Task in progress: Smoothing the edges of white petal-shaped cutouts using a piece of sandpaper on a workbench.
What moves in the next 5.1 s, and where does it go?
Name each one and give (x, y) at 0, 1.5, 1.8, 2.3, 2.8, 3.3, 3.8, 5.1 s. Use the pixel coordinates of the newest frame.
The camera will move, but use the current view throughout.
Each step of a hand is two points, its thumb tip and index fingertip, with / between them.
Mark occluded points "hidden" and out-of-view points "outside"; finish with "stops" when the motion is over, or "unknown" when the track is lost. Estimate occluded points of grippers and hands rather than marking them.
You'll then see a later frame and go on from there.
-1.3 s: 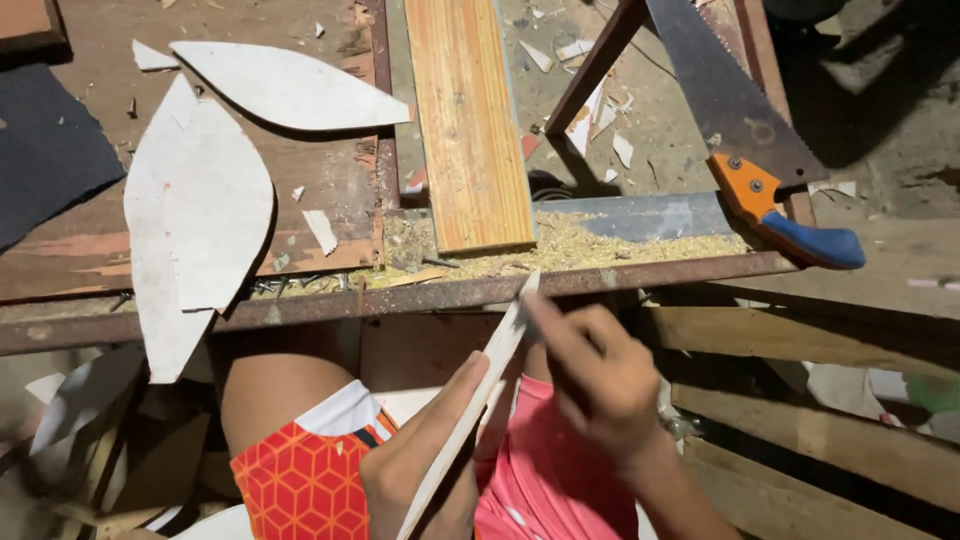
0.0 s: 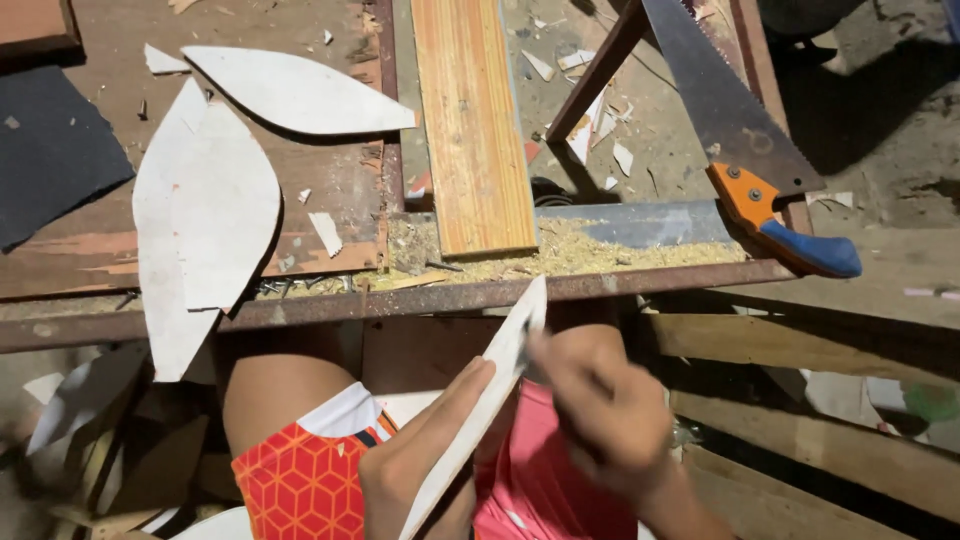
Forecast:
white petal-shaped cutout: (477, 408) (560, 391) (563, 393) (567, 390) (561, 397) (552, 400) (529, 396) (411, 357)
small folded dark sandpaper: (528, 351) (584, 398) (584, 410) (571, 477) (595, 347) (598, 346) (574, 315) (535, 293)
left hand: (466, 429)/(490, 371) (542, 441)/(554, 334) (506, 427)/(553, 333) (503, 435)/(552, 337) (511, 438)/(548, 335) (510, 421)/(542, 337) (544, 458)/(530, 341) (446, 386)/(394, 316)
right hand: (573, 375)/(546, 329) (584, 423)/(610, 428) (588, 439)/(605, 440) (576, 391)/(596, 398) (606, 356)/(607, 305) (600, 400)/(585, 328) (594, 341)/(576, 292) (537, 311)/(541, 269)

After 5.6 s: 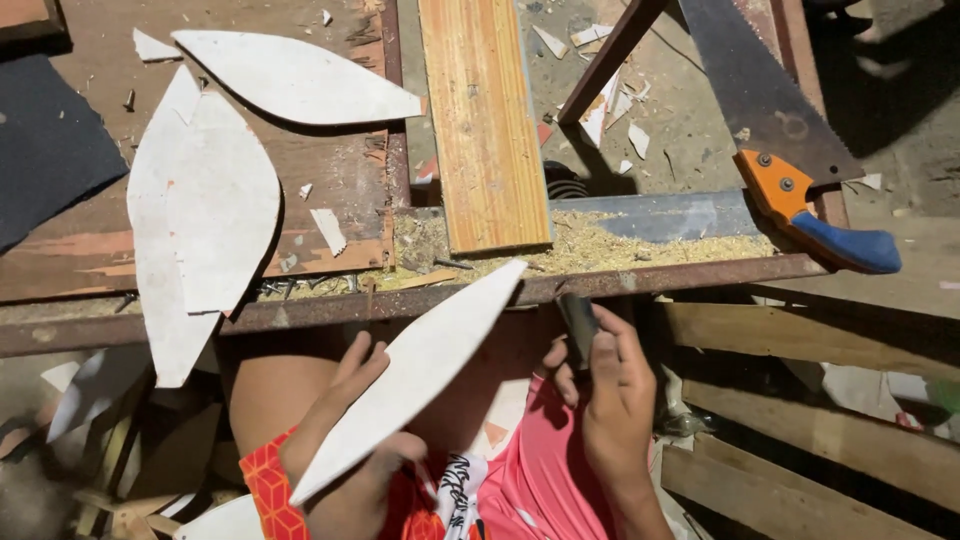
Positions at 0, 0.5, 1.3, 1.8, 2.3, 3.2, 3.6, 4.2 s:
white petal-shaped cutout: (408, 378) (435, 395) (476, 344) (471, 329) (478, 309) (501, 278) (498, 282) (490, 273)
small folded dark sandpaper: (578, 324) (561, 324) (484, 295) (461, 318) (528, 242) (434, 313) (440, 327) (454, 329)
left hand: (418, 441)/(380, 362) (469, 445)/(419, 378) (497, 399)/(418, 308) (488, 387)/(426, 290) (429, 391)/(379, 329) (437, 369)/(409, 329) (441, 375)/(409, 330) (440, 371)/(411, 354)
right hand: (601, 336)/(580, 310) (565, 352)/(566, 299) (506, 343)/(487, 304) (501, 340)/(495, 312) (538, 272)/(534, 248) (464, 338)/(452, 313) (458, 358)/(461, 337) (459, 358)/(459, 339)

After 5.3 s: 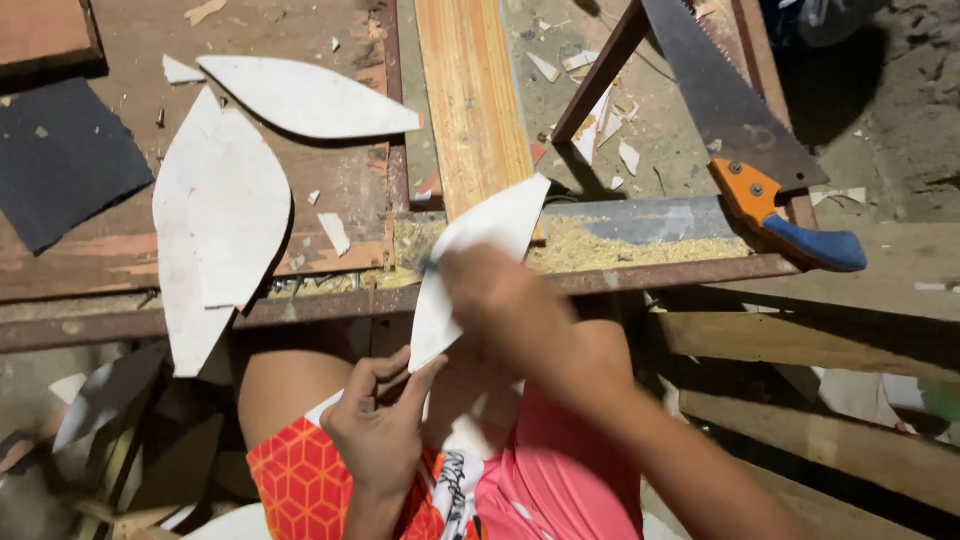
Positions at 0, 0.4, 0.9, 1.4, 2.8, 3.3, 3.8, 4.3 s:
small folded dark sandpaper: (429, 264) (426, 294) (422, 306) (431, 292) (413, 325) (415, 342) (414, 343) (459, 274)
left hand: (436, 367)/(412, 362) (431, 364)/(405, 358) (391, 357)/(394, 334) (396, 356)/(397, 334) (402, 355)/(398, 342) (407, 353)/(404, 340) (403, 355)/(403, 340) (416, 357)/(401, 322)
right hand: (478, 271)/(457, 254) (457, 291)/(454, 293) (427, 337)/(425, 320) (436, 334)/(429, 309) (427, 327)/(419, 300) (427, 341)/(419, 313) (431, 346)/(427, 316) (463, 288)/(446, 258)

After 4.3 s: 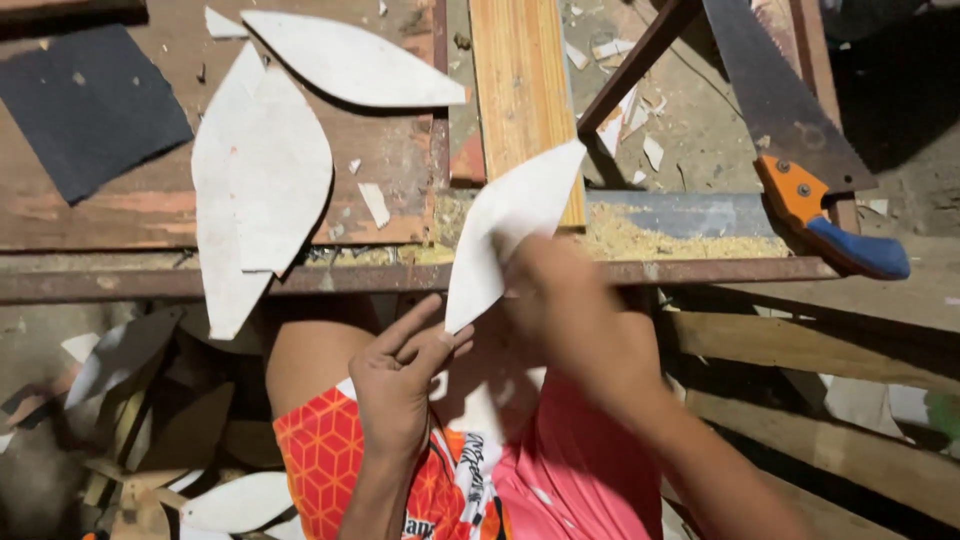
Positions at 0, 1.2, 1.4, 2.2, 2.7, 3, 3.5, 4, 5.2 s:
small folded dark sandpaper: (504, 252) (554, 143) (444, 256) (441, 272) (544, 174) (491, 224) (546, 177) (468, 289) (502, 331)
left hand: (452, 333)/(435, 298) (455, 301)/(461, 313) (453, 303)/(461, 320) (446, 306)/(456, 321) (446, 307)/(455, 315) (447, 308)/(454, 314) (446, 310)/(454, 316) (440, 310)/(447, 314) (428, 323)/(440, 314)
right hand: (507, 267)/(492, 234) (547, 167)/(535, 147) (468, 282)/(451, 247) (476, 295)/(453, 259) (554, 200)/(525, 183) (511, 242)/(478, 224) (547, 208)/(532, 186) (512, 296)/(482, 270) (502, 344)/(492, 338)

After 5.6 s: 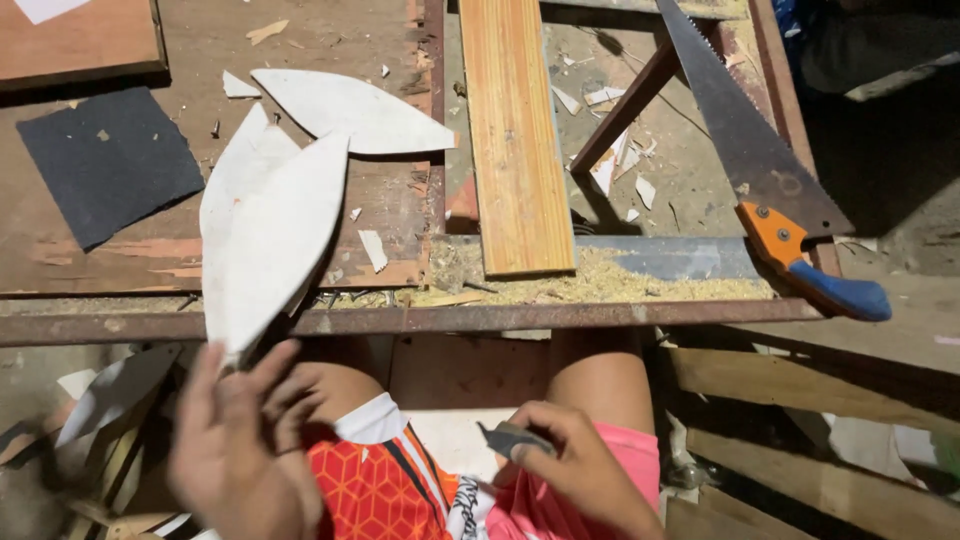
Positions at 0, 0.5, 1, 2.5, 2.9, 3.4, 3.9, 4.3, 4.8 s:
small folded dark sandpaper: (513, 441) (484, 417) (480, 415) hidden (507, 415) (552, 341) (502, 373) (509, 321) (508, 339)
white petal cutout with brown tip: (357, 112) (358, 107) (446, 91) (523, 307) (476, 408) (475, 453) (464, 450) (459, 448) (455, 446)
left hand: (242, 377)/(218, 349) (415, 209)/(437, 151) (448, 116)/(451, 83) (526, 208)/(556, 189) (485, 297)/(492, 351) (477, 341)/(482, 386) (478, 338)/(473, 387) (480, 335)/(487, 389) (480, 332)/(499, 387)
right hand: (514, 448)/(508, 450) (493, 429)/(483, 429) (485, 421)/(478, 424) (481, 425)/(467, 405) (490, 427)/(474, 425) (563, 360)/(553, 345) (526, 389)/(507, 365) (523, 353)/(508, 332) (537, 349)/(520, 324)

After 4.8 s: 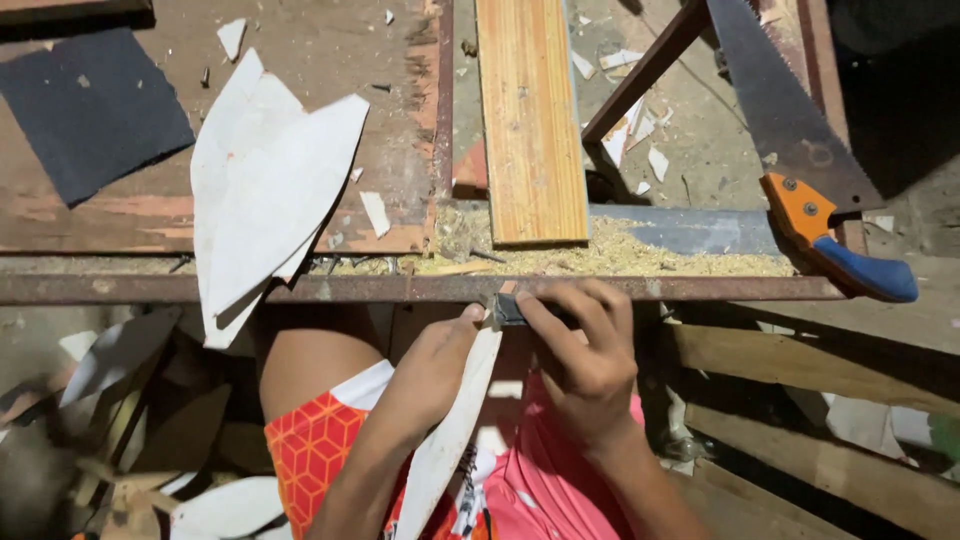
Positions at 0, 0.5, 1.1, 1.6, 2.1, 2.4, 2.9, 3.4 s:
small folded dark sandpaper: (511, 310) (514, 333) (499, 369) (512, 373) (481, 418) (470, 419) (500, 344) (482, 496)
white petal cutout with brown tip: (453, 420) (453, 418) (450, 422) (464, 430) (455, 441) (442, 435) (459, 431) (469, 425)
left hand: (481, 302)/(500, 360) (480, 307)/(488, 365) (480, 306)/(485, 360) (481, 311)/(487, 366) (478, 312)/(482, 367) (478, 309)/(467, 364) (481, 309)/(500, 363) (481, 306)/(476, 366)
right hand: (541, 322)/(524, 295) (516, 350)/(507, 308) (502, 377)/(487, 347) (512, 382)/(497, 364) (501, 409)/(495, 390) (493, 426)/(479, 400) (507, 392)/(494, 360) (506, 480)/(465, 460)

